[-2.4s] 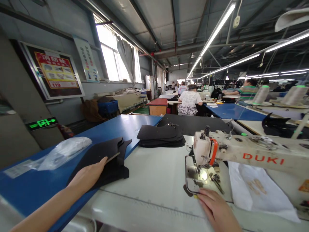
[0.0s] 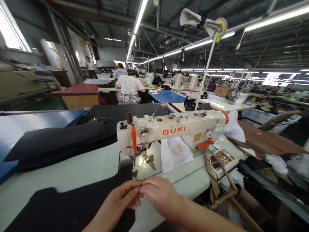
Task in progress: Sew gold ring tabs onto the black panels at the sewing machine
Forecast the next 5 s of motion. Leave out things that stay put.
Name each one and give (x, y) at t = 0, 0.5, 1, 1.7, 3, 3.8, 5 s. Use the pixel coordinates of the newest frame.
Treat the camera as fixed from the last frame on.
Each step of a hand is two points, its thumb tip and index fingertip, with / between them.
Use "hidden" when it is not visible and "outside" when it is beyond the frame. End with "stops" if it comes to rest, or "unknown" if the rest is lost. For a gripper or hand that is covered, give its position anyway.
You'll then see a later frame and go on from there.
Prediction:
short black fabric tab: (141, 186) (138, 193) (136, 196) (138, 188) (131, 204) (116, 210) (116, 218)
small gold ring: hidden hidden hidden (147, 182) (130, 202) (122, 207) (120, 212)
left hand: (141, 187)/(144, 189) (135, 197)/(133, 196) (133, 200)/(133, 199) (133, 194)/(135, 193) (127, 207)/(127, 205) (121, 207)/(123, 204) (114, 222)/(110, 219)
right hand: (140, 197)/(140, 200) (168, 148)/(169, 143) (169, 145)/(169, 141) (151, 180)/(149, 182) (133, 201)/(124, 197) (121, 207)/(126, 205) unknown

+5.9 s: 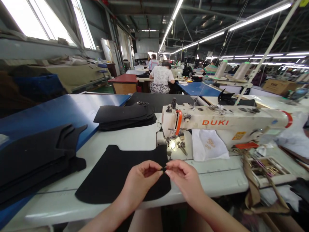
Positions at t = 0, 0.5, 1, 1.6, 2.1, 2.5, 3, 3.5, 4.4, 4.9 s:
black fabric panel: (121, 173) (121, 173) (121, 173) (124, 172) (125, 172) (126, 171) (127, 171) stops
short black fabric tab: (163, 169) (165, 175) (163, 165) (165, 150) (166, 152) hidden hidden hidden hidden hidden
small gold ring: (165, 169) (166, 175) (163, 169) (162, 153) hidden hidden hidden hidden hidden hidden
left hand: (163, 173)/(161, 171) (165, 179)/(163, 177) (162, 163)/(163, 163) (162, 160)/(163, 148) (163, 153)/(165, 157) (165, 154)/(165, 157) (165, 154)/(164, 158) (166, 155)/(164, 159) (167, 154)/(166, 158) (168, 154)/(166, 157)
right hand: (167, 172)/(166, 169) (168, 177)/(167, 179) (168, 170)/(169, 173) (165, 153)/(166, 155) (166, 153)/(166, 155) (172, 155)/(169, 156) (168, 202)/(164, 175) (169, 170)/(165, 168) stops

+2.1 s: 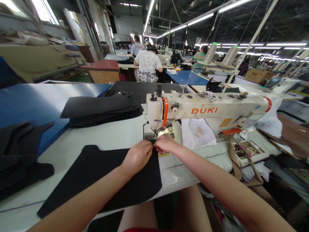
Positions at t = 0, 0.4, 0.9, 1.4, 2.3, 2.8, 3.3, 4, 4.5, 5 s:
black fabric panel: (105, 174) (107, 173) (107, 172) (107, 171) (108, 171) (107, 170) (108, 171) (109, 172) (109, 171) (116, 160)
left hand: (151, 147)/(153, 151) (152, 148)/(153, 151) (153, 148)/(153, 152) (154, 149)/(152, 153) (155, 148)/(154, 152) (156, 148)/(155, 151) (155, 148)/(156, 150) (155, 148)/(154, 152) (153, 152)/(157, 148) (155, 143)/(159, 140)
right hand: (154, 147)/(155, 149) (161, 148)/(158, 150) (157, 197)/(152, 170) (158, 164)/(153, 162) (158, 163)/(153, 162) (158, 164)/(153, 162) (159, 158)/(155, 153) (158, 159)/(155, 154) (157, 157)/(154, 153) (160, 146)/(157, 146)

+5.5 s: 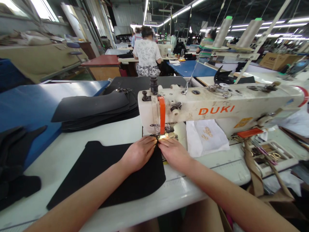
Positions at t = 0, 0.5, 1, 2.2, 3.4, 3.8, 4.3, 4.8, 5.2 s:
black fabric panel: (110, 169) (110, 168) (110, 168) (105, 176) (107, 169) (107, 169) (110, 168) (109, 167) (109, 165)
left hand: (155, 147)/(160, 143) (155, 147)/(159, 143) (156, 146)/(159, 144) (157, 150)/(156, 152) (156, 147)/(159, 145) (156, 146)/(159, 144) stops
right hand: (162, 149)/(158, 148) (161, 152)/(158, 151) (160, 155)/(157, 154) (159, 161)/(156, 160) (160, 154)/(157, 154) stops

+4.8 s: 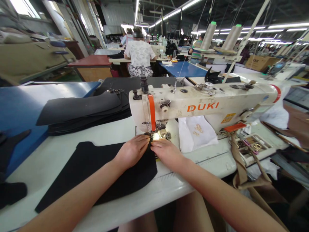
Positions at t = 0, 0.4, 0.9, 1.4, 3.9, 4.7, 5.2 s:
black fabric panel: (101, 169) (101, 167) (103, 165) (92, 186) (77, 108) stops
black fabric panel: (6, 151) (6, 151) (6, 151) (6, 151) outside (79, 204) (85, 194)
left hand: (149, 145)/(152, 142) (148, 143)/(152, 141) (149, 142)/(151, 142) (142, 157)/(147, 153) outside (138, 177)/(142, 158) (140, 177)/(145, 158)
right hand: (153, 152)/(151, 153) (153, 151)/(150, 151) (153, 151)/(150, 150) (149, 166)/(144, 164) (152, 176)/(146, 173) (167, 137)/(163, 137) unknown

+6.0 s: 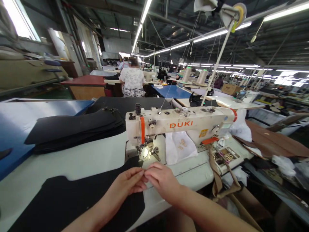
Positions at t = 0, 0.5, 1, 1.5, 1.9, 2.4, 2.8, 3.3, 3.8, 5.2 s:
short black fabric tab: (144, 171) (138, 171) (135, 174) (147, 175) (145, 184) (137, 190) (130, 193) (132, 192) (132, 189) (132, 192)
small gold ring: hidden hidden hidden (152, 173) (150, 184) (136, 191) (135, 192) (134, 190) (136, 186) (135, 190)
left hand: (144, 171)/(145, 174) (139, 174)/(134, 173) (135, 176)/(132, 177) (144, 178)/(143, 177) (144, 186)/(143, 186) (136, 194)/(132, 190) (135, 191)/(135, 190) (131, 195)/(129, 196) (132, 192)/(127, 192) (131, 196)/(130, 195)
right hand: (147, 174)/(144, 178) (172, 146)/(173, 141) (174, 143)/(175, 140) (155, 175)/(154, 173) (150, 184)/(149, 181) (138, 190)/(139, 189) (134, 191)/(138, 189) (132, 198)/(134, 193) (139, 189)/(138, 193) (137, 193)/(136, 197)

